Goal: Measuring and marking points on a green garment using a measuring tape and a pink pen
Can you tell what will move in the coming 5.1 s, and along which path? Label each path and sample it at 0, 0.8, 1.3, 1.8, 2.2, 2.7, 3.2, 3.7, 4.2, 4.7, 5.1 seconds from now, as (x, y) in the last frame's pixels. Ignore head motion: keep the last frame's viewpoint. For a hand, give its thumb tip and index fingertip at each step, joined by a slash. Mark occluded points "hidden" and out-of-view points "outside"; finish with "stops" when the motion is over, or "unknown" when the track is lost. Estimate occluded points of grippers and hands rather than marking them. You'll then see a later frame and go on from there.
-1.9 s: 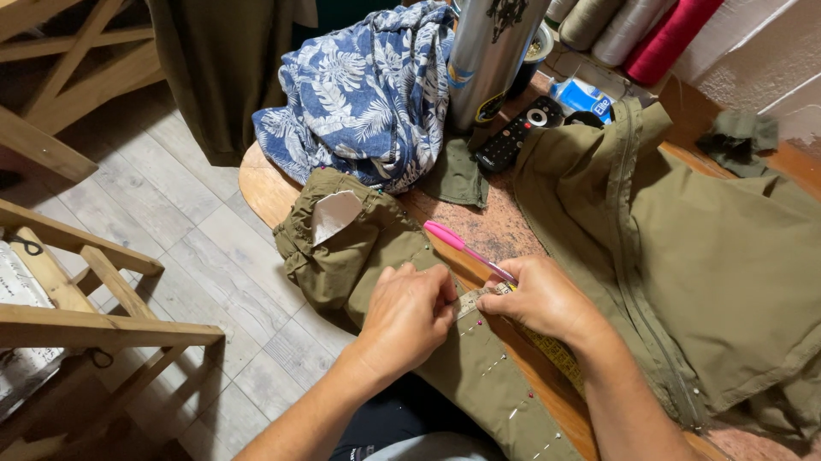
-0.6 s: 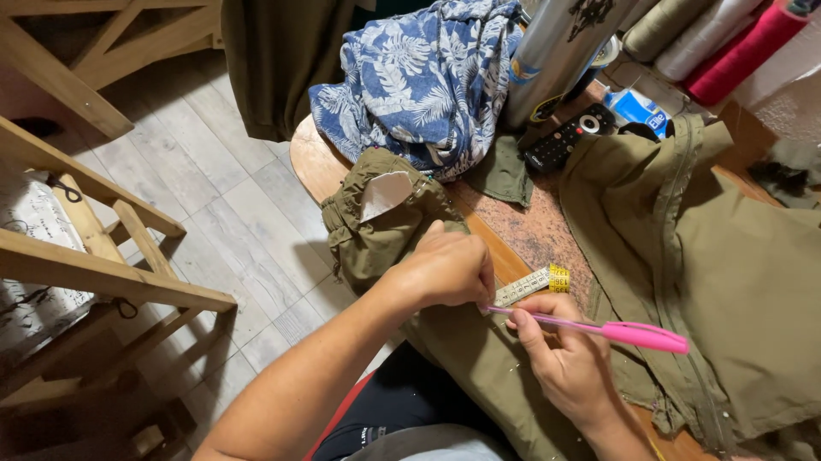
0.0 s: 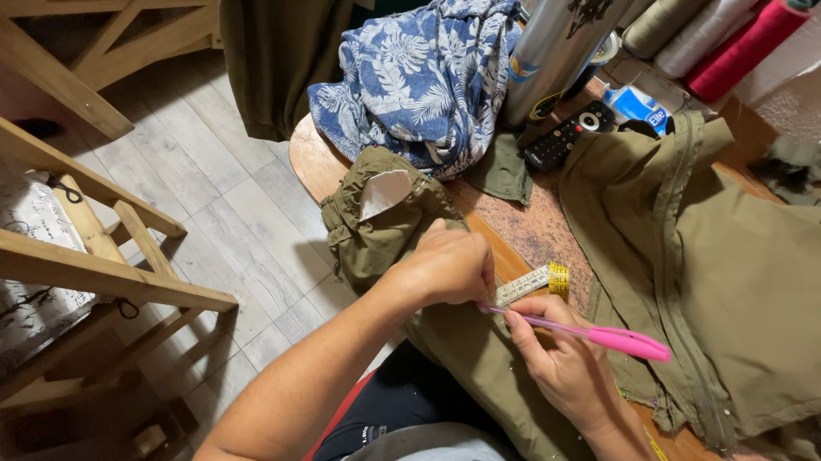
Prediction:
pink pen: (580, 333) (585, 331) (584, 332) (583, 246) (551, 260) (654, 333) (795, 428) (794, 435) (788, 432) (787, 428) (782, 424)
yellow and white measuring tape: (536, 282) (536, 282) (536, 283) (551, 280) (547, 283) (635, 362) (690, 327) (673, 332) stops
left hand: (481, 306)/(486, 300) (482, 302)/(487, 299) (482, 300)/(487, 300) (486, 306)/(483, 306) (502, 308)/(500, 299) (524, 286)/(528, 282) (593, 194)/(593, 188) (591, 202)/(593, 196) (599, 204)/(595, 203) (601, 208)/(597, 207) (604, 209)/(599, 209)
right hand: (511, 319)/(513, 311) (519, 320)/(519, 318) (519, 320)/(520, 323) (581, 291)/(577, 288) (568, 303)/(571, 289) (646, 387)/(662, 363) (782, 445)/(754, 452) (757, 450)/outside (757, 455)/outside (756, 455)/outside (756, 455)/outside

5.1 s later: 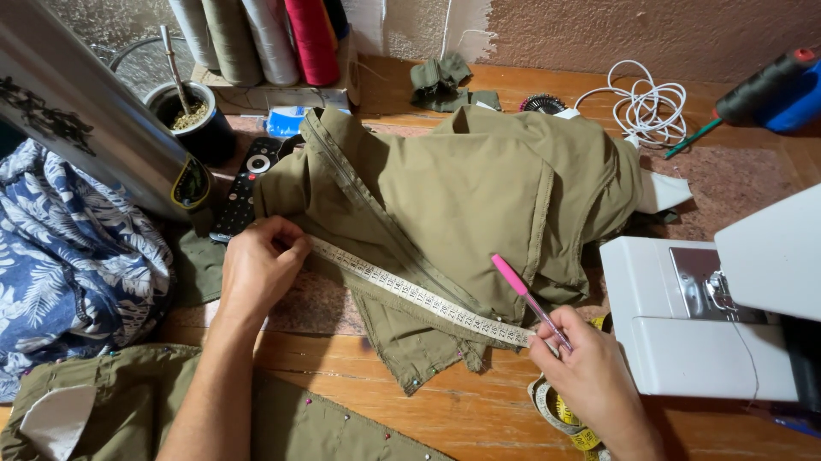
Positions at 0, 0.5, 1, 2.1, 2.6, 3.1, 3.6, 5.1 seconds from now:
yellow and white measuring tape: (423, 300) (421, 300) (419, 299) (428, 300) (427, 298) (424, 297) (430, 301) (436, 311)
right hand: (533, 342)/(543, 347) (521, 337)/(535, 344) (524, 338)/(535, 348) (535, 337)/(534, 338) (524, 333)/(523, 327) (523, 331)/(517, 329) (530, 337)/(535, 346) unknown

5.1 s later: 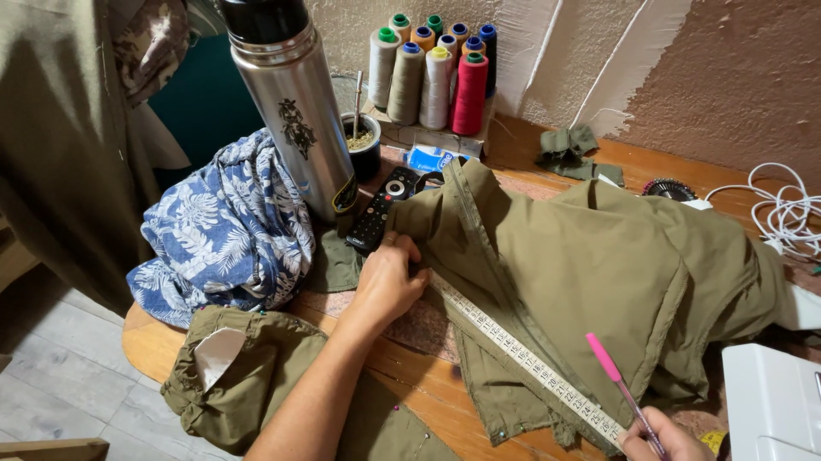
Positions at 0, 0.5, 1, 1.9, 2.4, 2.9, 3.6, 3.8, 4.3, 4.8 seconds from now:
pink pen: hidden hidden (642, 363) (483, 230) (475, 235) (484, 231) (461, 273) (469, 253) (421, 232) (419, 229)
yellow and white measuring tape: (529, 361) (538, 367) (546, 363) (517, 358) (517, 358) (518, 359) (487, 316) (502, 301) (495, 303) (495, 305)
left hand: (426, 273)/(414, 262) (442, 275)/(445, 275) (468, 306)/(446, 281) (474, 308)/(453, 283) (474, 311)/(455, 285) (474, 308)/(454, 284) (450, 311)/(445, 302) (476, 343)/(457, 311) (479, 334)/(460, 304) (483, 325)/(459, 295)

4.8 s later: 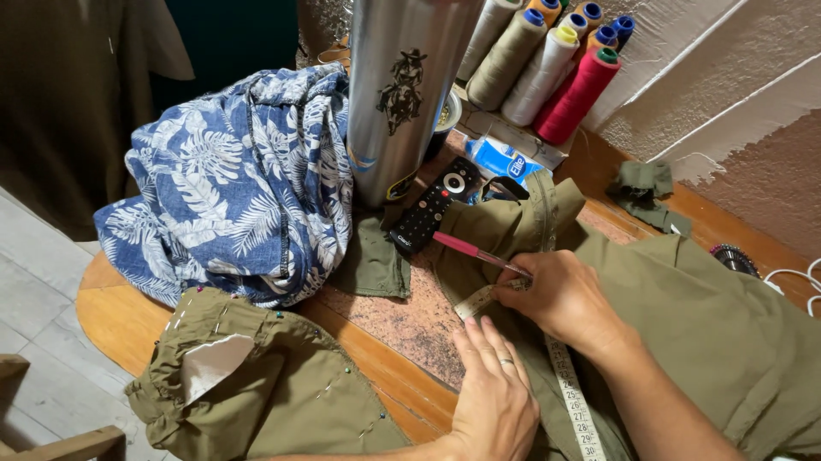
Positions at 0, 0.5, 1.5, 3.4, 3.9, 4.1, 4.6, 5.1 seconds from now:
pink pen: (484, 255) (481, 253) (478, 254) hidden outside outside (580, 353) (530, 300)
yellow and white measuring tape: (566, 378) (567, 379) (571, 382) hidden outside outside outside outside
green pinned garment piece with elastic cuff: (321, 412) (321, 412) (321, 412) outside outside outside outside outside
left hand: (533, 388)/(506, 339) (520, 378)/(501, 335) (515, 375)/(499, 332) outside/(374, 383) (434, 451)/(387, 353) (414, 441)/(385, 346) (480, 338)/(477, 324) (496, 379)/(487, 356)

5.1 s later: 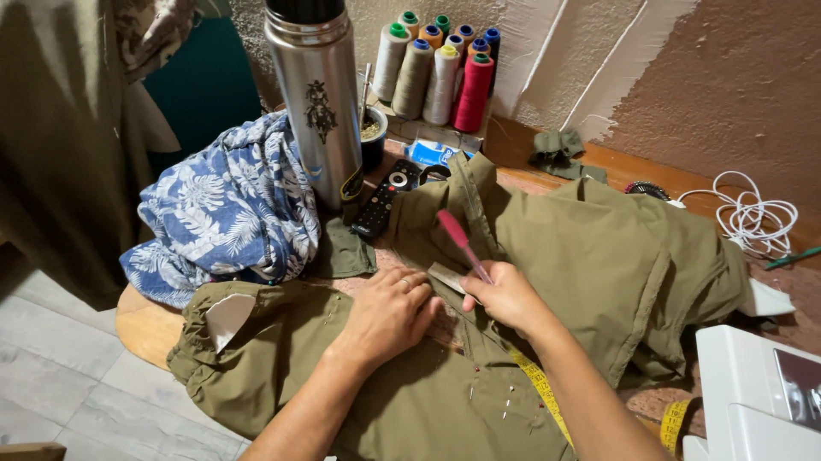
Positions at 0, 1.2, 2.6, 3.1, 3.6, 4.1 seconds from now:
pink pen: (464, 247) (607, 374) (598, 403) (614, 445) (595, 421) (576, 418)
yellow and white measuring tape: (529, 371) (525, 337) (518, 348) (558, 440) (568, 422) (520, 401)
left hand: (439, 303)/(432, 291) (444, 306)/(439, 274) (452, 312)/(460, 298) (532, 440)/(547, 399) (524, 403)/(520, 401) (443, 368)/(443, 355)
right hand: (463, 285)/(464, 296) (602, 394)/(610, 414) (581, 425)/(560, 412) (600, 460)/outside (595, 437)/(603, 455) (590, 442)/(603, 454)

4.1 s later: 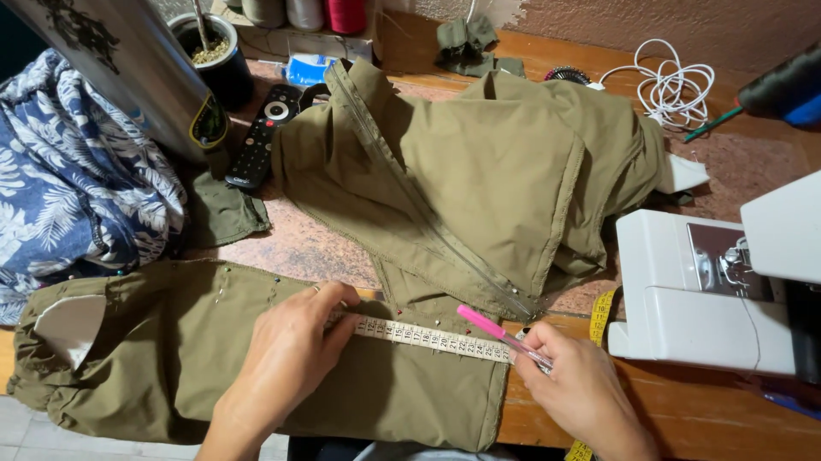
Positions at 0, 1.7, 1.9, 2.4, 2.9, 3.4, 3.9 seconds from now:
pink pen: (504, 337) hidden (518, 315) (527, 308) (374, 238) (311, 249) (306, 247)
yellow and white measuring tape: (436, 339) (392, 335) (424, 320) (370, 342) (273, 314) stops
left hand: (354, 322)/(353, 307) (293, 301)/(282, 268) (357, 342)/(323, 304) (381, 362)/(310, 308) (383, 365)/(308, 307) (377, 366)/(311, 308) (377, 363)/(316, 308)

